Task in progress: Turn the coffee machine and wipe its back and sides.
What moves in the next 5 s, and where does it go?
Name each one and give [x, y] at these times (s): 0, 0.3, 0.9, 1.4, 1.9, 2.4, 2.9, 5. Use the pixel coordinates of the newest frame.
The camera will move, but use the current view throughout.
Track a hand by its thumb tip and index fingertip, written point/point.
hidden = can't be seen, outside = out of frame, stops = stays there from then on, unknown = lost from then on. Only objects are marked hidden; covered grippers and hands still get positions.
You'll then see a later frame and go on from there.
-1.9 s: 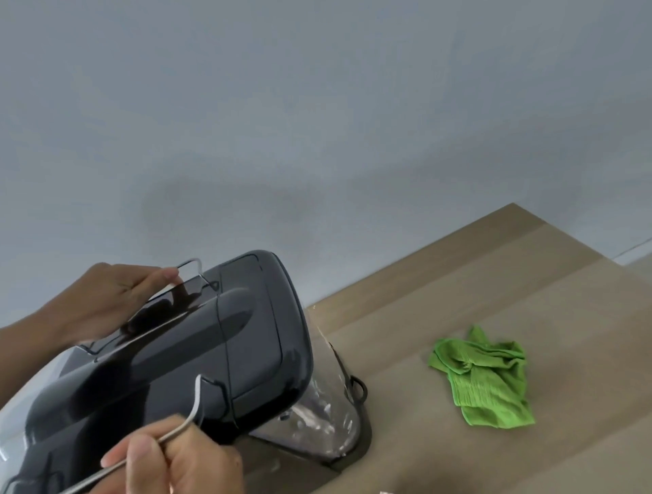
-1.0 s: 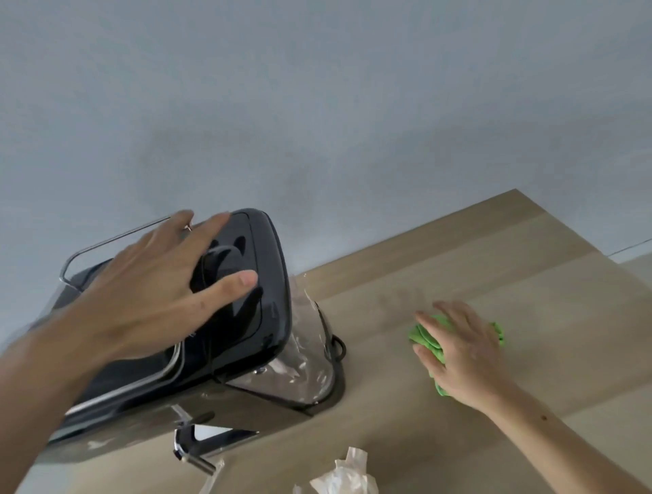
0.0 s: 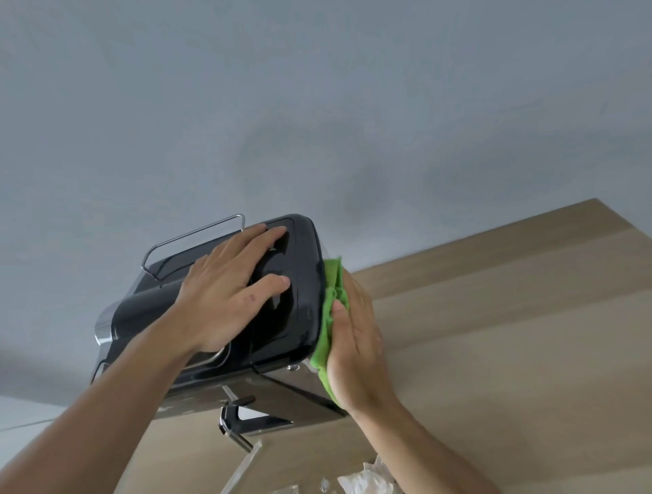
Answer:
green cloth: [330, 311] [317, 324] [303, 389] [337, 385] [352, 371] [352, 376] [356, 356] hidden
left hand: [281, 275]/[286, 221] [281, 279]/[284, 233] [282, 328]/[285, 231] stops
right hand: [337, 299]/[328, 261] [340, 302]/[326, 269] [310, 367]/[348, 317] [361, 374]/[363, 332] [373, 369]/[358, 338] [370, 353]/[360, 326] [361, 333]/[356, 308] unknown

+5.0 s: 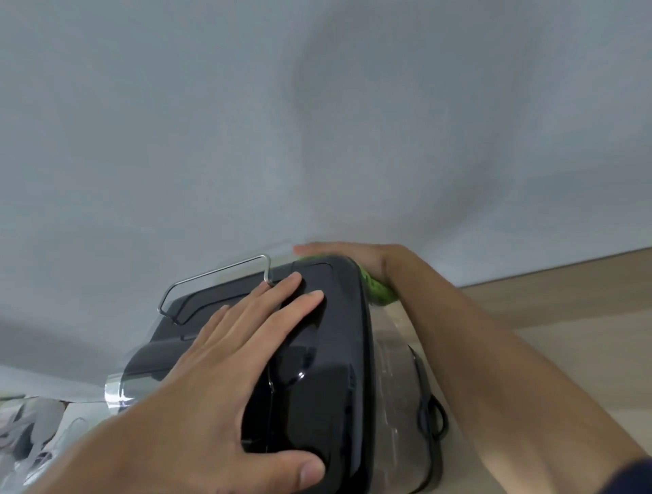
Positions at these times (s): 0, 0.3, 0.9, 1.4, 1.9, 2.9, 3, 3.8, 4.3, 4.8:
green cloth: hidden [414, 343] [413, 355] [359, 286] [375, 299] [410, 365] [419, 379] [419, 458] outside [405, 493]

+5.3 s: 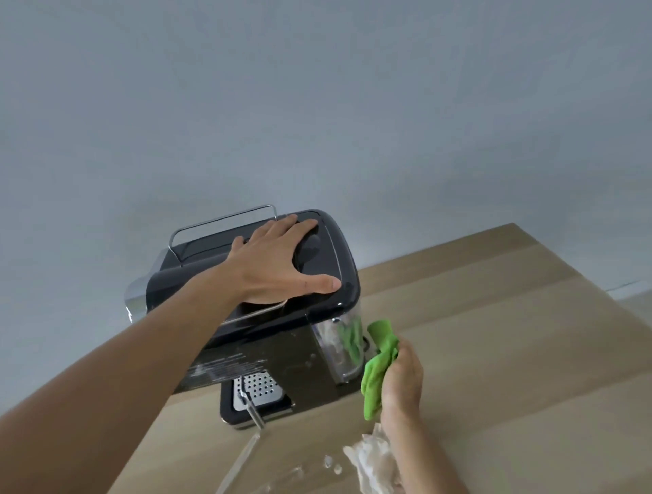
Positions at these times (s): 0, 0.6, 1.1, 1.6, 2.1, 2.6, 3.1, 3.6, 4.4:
black espresso coffee machine: [265, 321] [265, 321] [269, 315] [263, 309] [239, 281] [280, 296] [294, 300] [295, 303] [289, 310]
green cloth: [378, 367] [441, 394] [459, 390] stops
left hand: [338, 282]/[317, 217] [267, 236]/[260, 213] [205, 216]/[216, 219] [237, 207]/[229, 226] [161, 178]/[158, 201] [169, 240]/[180, 258] [188, 247]/[197, 269] [196, 247]/[195, 239] [193, 261]/[191, 241]
right hand: [396, 345]/[378, 349] [421, 370]/[415, 351] [250, 341]/[220, 346] [243, 306]/[210, 323] [276, 184]/[272, 216] [306, 191]/[306, 207] [320, 201]/[322, 220] [322, 220]/[324, 197] [332, 219]/[338, 210]

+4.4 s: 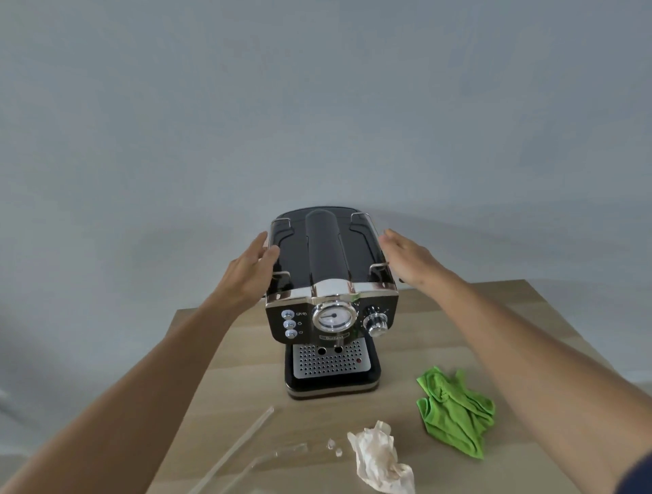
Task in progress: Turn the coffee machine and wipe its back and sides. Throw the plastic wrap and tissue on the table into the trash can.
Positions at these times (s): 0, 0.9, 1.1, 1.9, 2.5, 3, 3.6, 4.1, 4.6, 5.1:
crumpled white tissue: [380, 459] [380, 459] [380, 459] [372, 464] [377, 473] [464, 479] outside outside outside outside
clear plastic wrap strips: [229, 458] [229, 458] [229, 458] [215, 489] [223, 482] [359, 458] outside outside outside outside
left hand: [275, 243]/[270, 229] [345, 416]/[330, 397] [360, 445]/[348, 419] [263, 463]/[238, 428] [220, 468]/[230, 464] [334, 439]/[343, 444] outside outside outside outside
right hand: [382, 234]/[384, 230] [416, 409]/[419, 387] [399, 431]/[404, 404] [379, 444]/[369, 433] [376, 469]/[368, 453] [480, 482]/[470, 468] outside outside outside outside

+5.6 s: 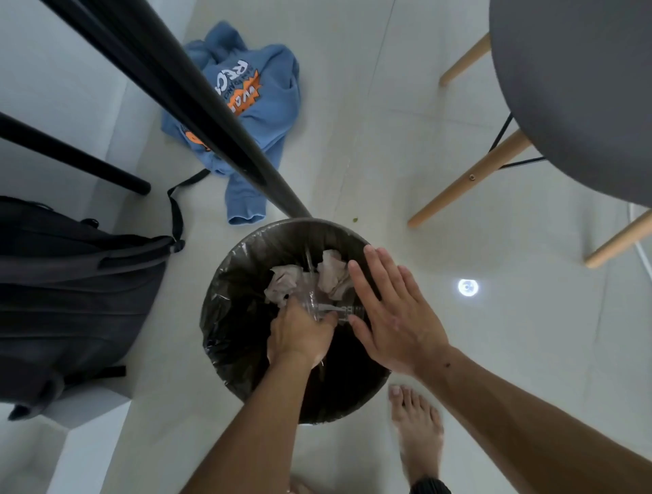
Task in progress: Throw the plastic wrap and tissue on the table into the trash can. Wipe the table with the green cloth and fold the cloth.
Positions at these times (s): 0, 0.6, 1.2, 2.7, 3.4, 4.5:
left hand: [341, 309]/[311, 295] [238, 416]/[250, 383] unknown
right hand: [353, 313]/[358, 263] [366, 408]/[404, 202] unknown

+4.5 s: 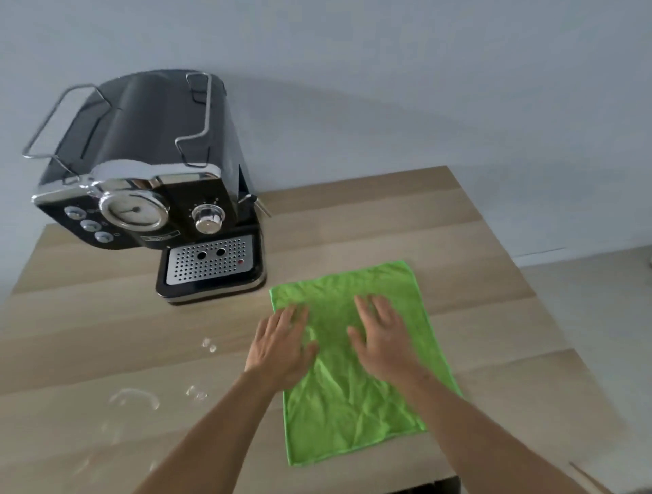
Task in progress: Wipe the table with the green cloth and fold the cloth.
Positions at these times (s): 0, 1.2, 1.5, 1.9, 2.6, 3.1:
green cloth: [351, 362] [291, 382] [262, 380] [250, 384] [253, 387] [235, 391]
left hand: [318, 337]/[305, 300] [139, 406]/[140, 361] [121, 439]/[111, 380] [104, 455]/[93, 390] [107, 461]/[91, 394] [103, 473]/[87, 400]
right hand: [350, 325]/[359, 298] [191, 382]/[221, 336] [171, 384]/[191, 338] [153, 401]/[179, 349] [164, 386]/[182, 335] [145, 405]/[163, 362]

